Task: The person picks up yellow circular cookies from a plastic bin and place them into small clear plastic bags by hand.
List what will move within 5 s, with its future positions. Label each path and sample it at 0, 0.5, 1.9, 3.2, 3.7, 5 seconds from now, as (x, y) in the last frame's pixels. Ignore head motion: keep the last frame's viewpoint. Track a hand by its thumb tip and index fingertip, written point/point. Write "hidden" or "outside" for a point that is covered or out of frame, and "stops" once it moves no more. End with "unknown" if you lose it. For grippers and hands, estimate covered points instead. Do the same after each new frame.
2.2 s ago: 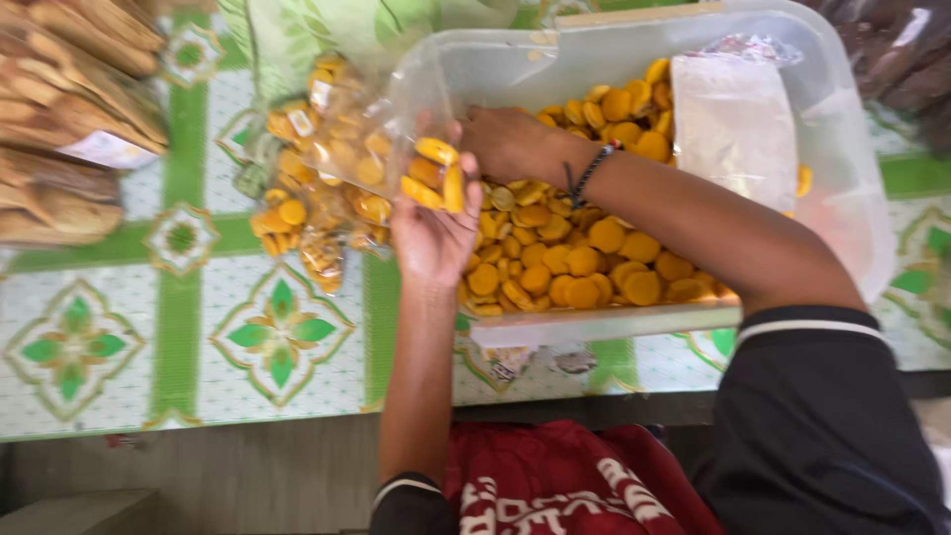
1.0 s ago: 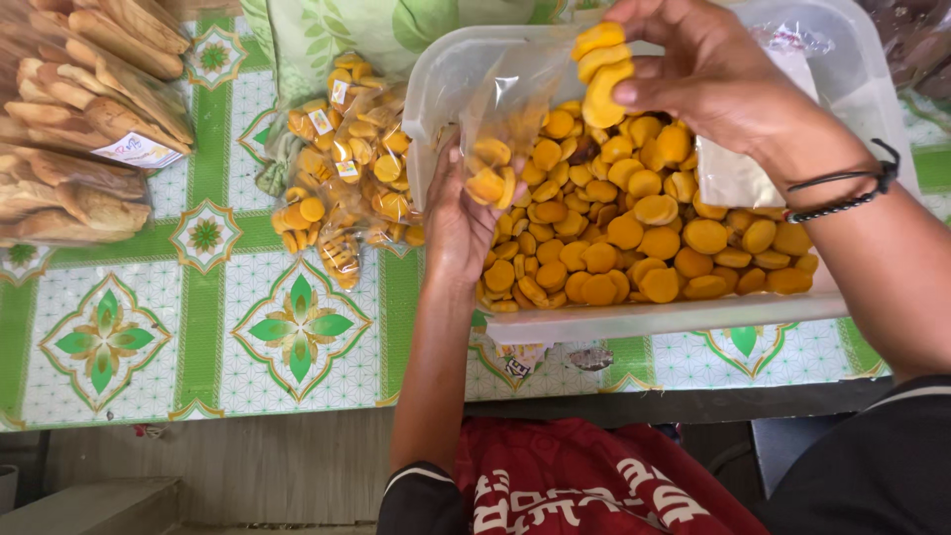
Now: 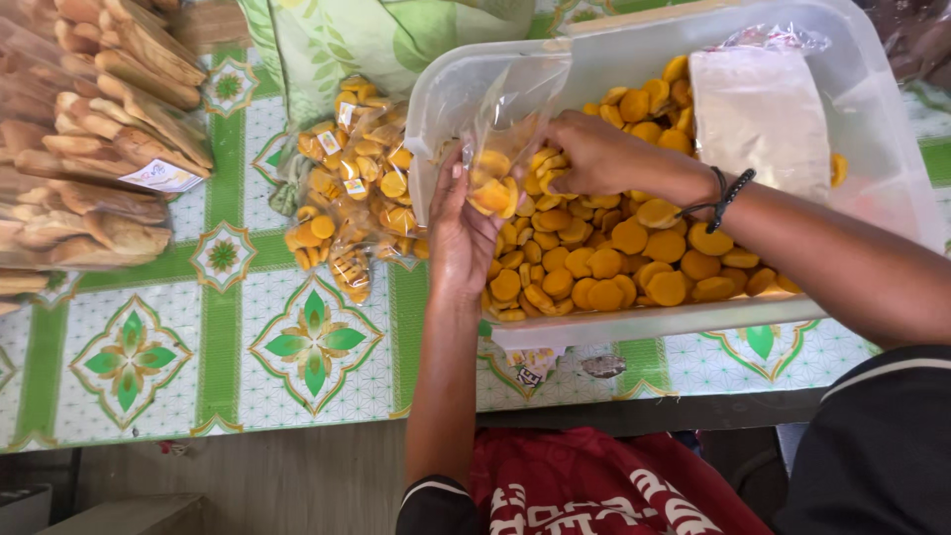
small clear plastic cookie bag: (502, 146) (508, 146) (534, 171) (529, 174) (522, 170) (503, 160)
handful of yellow cookies: (550, 169) (553, 176) (575, 90) (552, 160) (527, 161) (510, 143)
left hand: (457, 170)/(467, 137) (465, 174)/(472, 137) (488, 175)/(510, 151) (494, 182)/(537, 166) (489, 179)/(529, 160) (472, 173)/(509, 147)
right hand: (553, 193)/(530, 148) (551, 208)/(526, 169) (572, 139)/(581, 77) (574, 162)/(556, 118) (518, 157)/(506, 141) unknown

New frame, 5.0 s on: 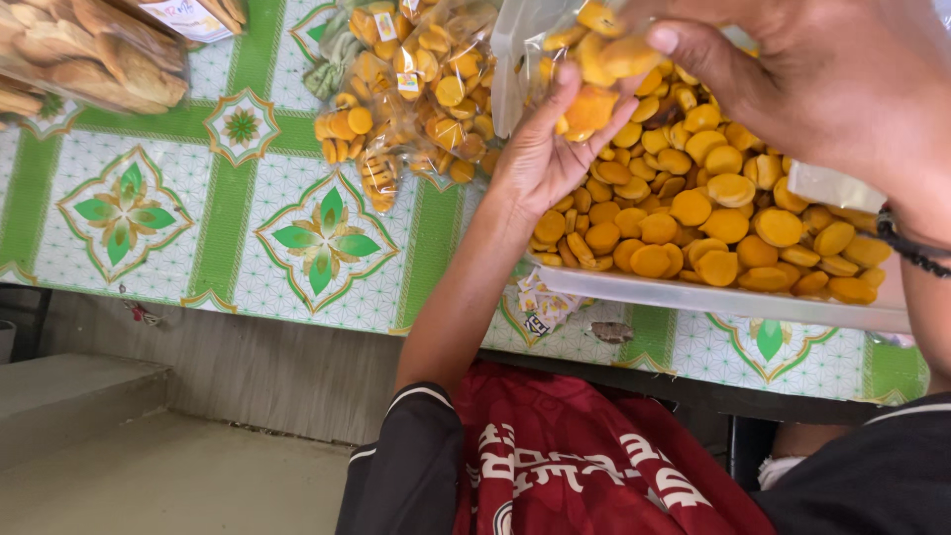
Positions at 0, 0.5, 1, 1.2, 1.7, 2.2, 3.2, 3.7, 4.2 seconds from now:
small clear plastic cookie bag: (594, 67) (578, 77) (592, 62) (596, 64) (604, 66) (634, 72) (624, 90) (568, 73) (407, 155)
handful of yellow cookies: (609, 48) (593, 56) (594, 53) (595, 55) (600, 58) (624, 71) (614, 75) (575, 65) (429, 152)
small white paper label: hidden hidden hidden hidden hidden (858, 95) (667, 75) (556, 103) (424, 195)
left hand: (557, 72)/(602, 55) (533, 64)/(573, 52) (535, 60)/(570, 54) (535, 62)/(569, 56) (539, 64)/(577, 55) (561, 72)/(601, 74) (584, 96)/(595, 70) (506, 76)/(565, 66) (368, 175)/(424, 141)

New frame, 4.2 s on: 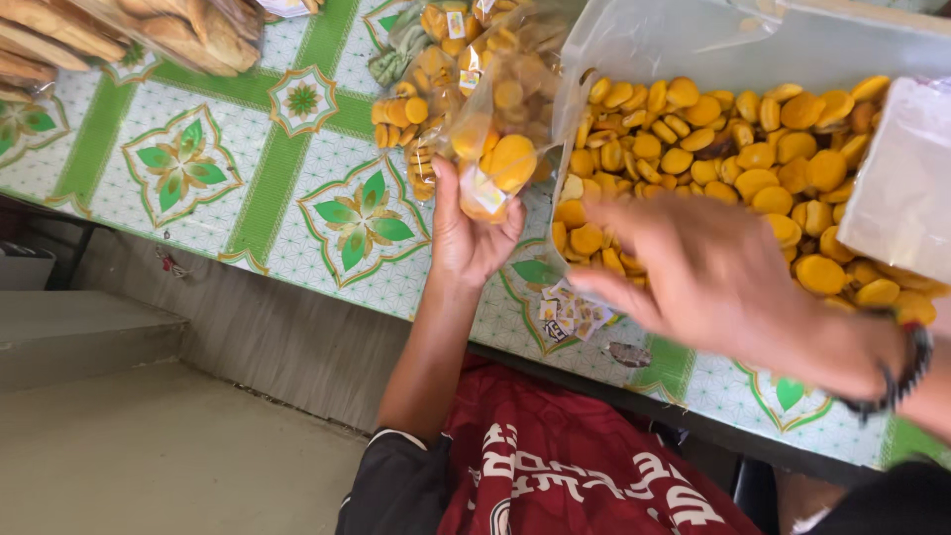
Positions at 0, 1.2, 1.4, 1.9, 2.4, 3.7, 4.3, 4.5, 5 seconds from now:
small clear plastic cookie bag: (493, 149) (387, 142) (373, 153) stops
small clear plastic cookie bag: hidden hidden hidden hidden hidden (943, 105) outside outside outside
left hand: (433, 161)/(492, 137) (400, 126)/(341, 95) (470, 58)/(467, 40) (922, 237)/(933, 210) (923, 238)/(926, 229) outside/(919, 35) (926, 31)/outside outside (933, 4)/outside
right hand: (577, 290)/(589, 221) outside outside outside outside outside outside outside outside

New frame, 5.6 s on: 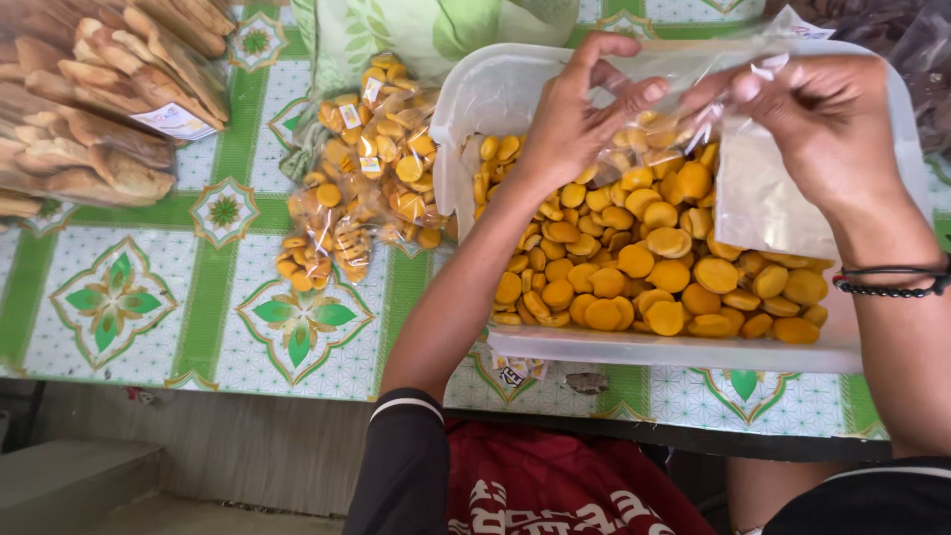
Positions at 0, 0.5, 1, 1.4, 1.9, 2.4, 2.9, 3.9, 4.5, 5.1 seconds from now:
small clear plastic cookie bag: (687, 101) (671, 78) (573, 39) (562, 35) (574, 39) (578, 47) (586, 52) (582, 50) (584, 61) (584, 35)
left hand: (661, 96)/(640, 47) (633, 68)/(632, 46) (513, 30)/(515, 26) (504, 27)/(510, 28) (514, 30)/(517, 34) (517, 35)/(525, 42) (530, 36)/(537, 41) (527, 36)/(532, 41) (528, 41)/(533, 44) (512, 33)/(519, 20)
right hand: (732, 83)/(715, 98) (738, 87)/(712, 89) (560, 185)/(560, 167) (559, 188)/(551, 164) (549, 191)/(530, 172) (567, 212)/(551, 174) (569, 216)/(540, 183) (561, 194)/(542, 178) (563, 194)/(552, 183) (679, 97)/(678, 46)

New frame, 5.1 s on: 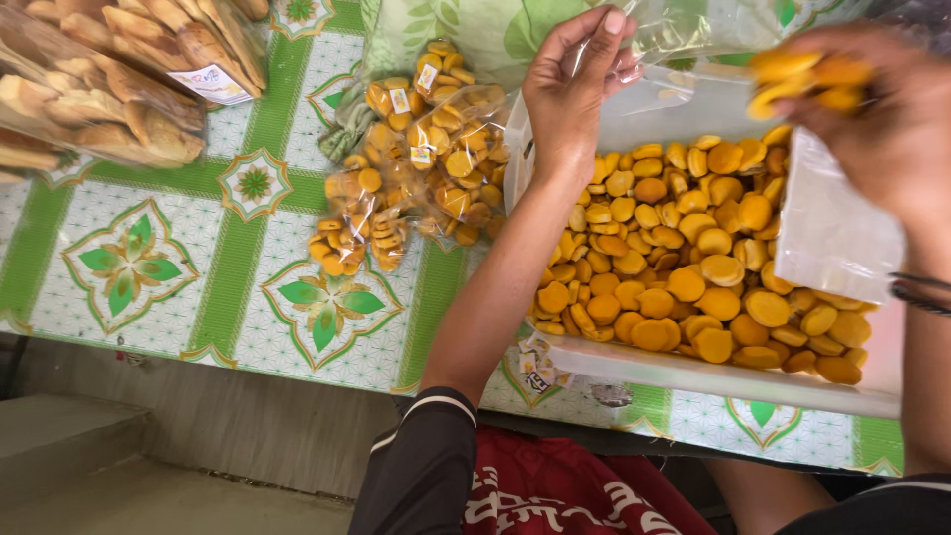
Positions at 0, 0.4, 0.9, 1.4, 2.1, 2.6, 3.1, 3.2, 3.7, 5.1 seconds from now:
small clear plastic cookie bag: (687, 42) (677, 61) (675, 68) (694, 106) (613, 78) (629, 87) (624, 91) stops
handful of yellow cookies: (805, 83) (808, 42) (792, 47) (694, 106) (586, 93) (597, 106) (592, 109) (593, 107) (593, 109) (589, 115)
handful of yellow cookies: hidden hidden hidden hidden hidden hidden (609, 226) (613, 225) (626, 197) (634, 175)
left hand: (613, 29)/(617, 16) (599, 65)/(603, 53) (615, 94)/(611, 72) (630, 124)/(645, 86) (547, 78)/(566, 38) (556, 89)/(575, 55) stops
right hand: (776, 119)/(788, 66) (787, 71)/outside (765, 86)/(760, 17) (743, 116)/(708, 61) (661, 265)/(635, 190) (621, 252)/(602, 220) (619, 250)/(602, 216) (616, 244)/(602, 218) (635, 183)/(612, 169) (629, 207)/(622, 175)

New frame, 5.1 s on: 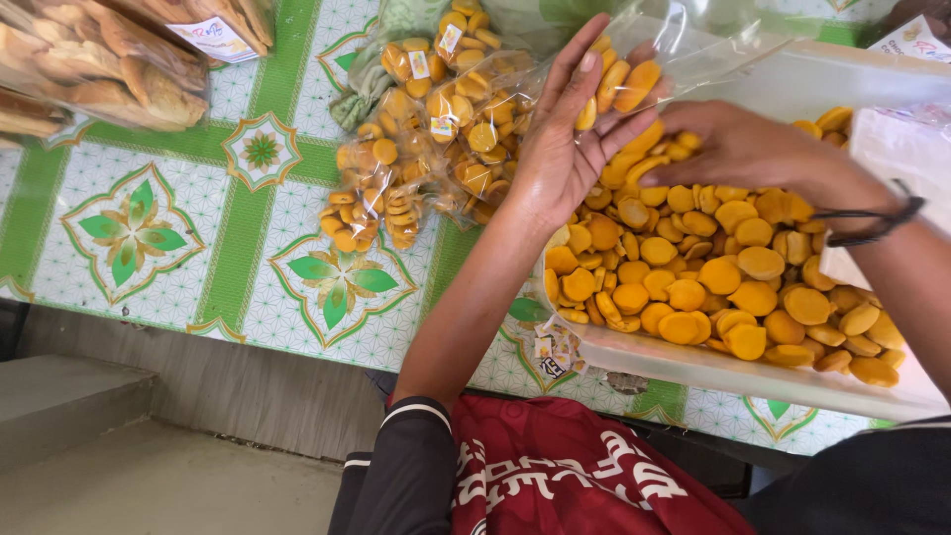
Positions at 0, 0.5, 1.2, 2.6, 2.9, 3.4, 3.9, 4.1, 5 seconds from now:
small clear plastic cookie bag: (654, 62) (659, 66) (683, 60) (690, 60) (645, 99) (663, 115) (662, 117) (661, 114) (684, 158)
handful of yellow cookies: (615, 85) (618, 85) (633, 94) (668, 101) (616, 148) (617, 157) (615, 162) (613, 158) (630, 181)
handful of yellow cookies: (657, 152) (753, 109) (863, 3) (708, 36) (650, 95) (654, 112) (654, 118) (652, 112) (681, 154)
left hand: (587, 60)/(602, 16) (587, 61)/(600, 17) (608, 66)/(622, 23) (604, 69)/(655, 45) (593, 72)/(651, 49) (605, 84)/(648, 66) (606, 90)/(648, 73) (606, 86)/(648, 67) (636, 107)/(687, 97)
right hand: (650, 187)/(642, 150) (769, 90)/(728, 103) (835, 41)/(839, 23) (742, 57)/(763, 29) (746, 235)/(773, 170) (566, 373)/(555, 336) (591, 367)/(575, 345) (601, 439)/(585, 412) (783, 138)/(807, 118)

